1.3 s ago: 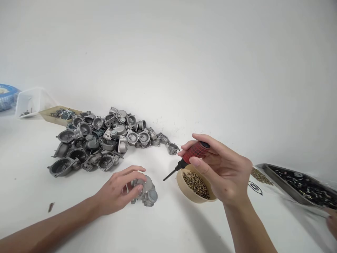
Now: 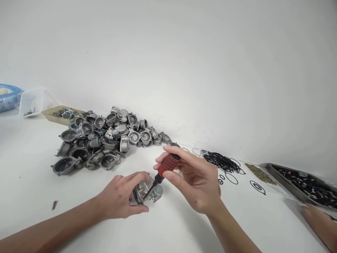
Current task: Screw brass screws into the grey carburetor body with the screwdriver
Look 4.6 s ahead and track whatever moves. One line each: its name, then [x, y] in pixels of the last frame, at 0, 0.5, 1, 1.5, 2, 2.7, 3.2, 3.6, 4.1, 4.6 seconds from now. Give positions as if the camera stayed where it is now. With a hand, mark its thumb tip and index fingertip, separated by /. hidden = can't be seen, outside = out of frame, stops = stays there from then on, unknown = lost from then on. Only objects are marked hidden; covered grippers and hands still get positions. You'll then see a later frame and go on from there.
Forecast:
red and black screwdriver: [164, 171] [164, 171] [162, 171] [163, 171] [165, 180] [167, 191] [166, 189] [157, 175] [160, 175] [178, 183]
left hand: [144, 206]/[147, 182] [142, 198]/[149, 172] [143, 198]/[150, 174] [145, 200]/[150, 176] [144, 203]/[151, 181] [144, 205]/[151, 184] [145, 204]/[151, 183] [146, 204]/[151, 178] [147, 201]/[149, 179] [140, 200]/[145, 177]
right hand: [165, 172]/[164, 149] [165, 172]/[166, 150] [165, 172]/[165, 150] [166, 174]/[165, 150] [166, 186]/[162, 162] [169, 197]/[156, 178] [164, 193]/[155, 172] [156, 182]/[155, 155] [159, 178]/[156, 158] [177, 175]/[183, 179]

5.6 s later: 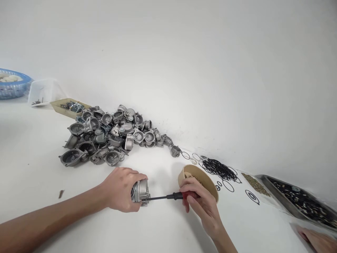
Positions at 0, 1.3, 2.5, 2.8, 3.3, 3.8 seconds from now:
red and black screwdriver: [176, 196] [178, 202] [168, 182] [175, 180] stops
grey carburetor body: [139, 192] [138, 193] [143, 189] [147, 191] [160, 209] [161, 213]
left hand: [138, 202]/[146, 183] [136, 203]/[146, 183] [141, 190]/[151, 173] [140, 190]/[156, 182] [154, 207]/[166, 192] [154, 186]/[160, 209]
right hand: [188, 193]/[181, 195] [180, 199]/[180, 202] [172, 187]/[166, 179] [160, 198]/[165, 176] [151, 216]/[161, 191] [162, 220]/[158, 208]

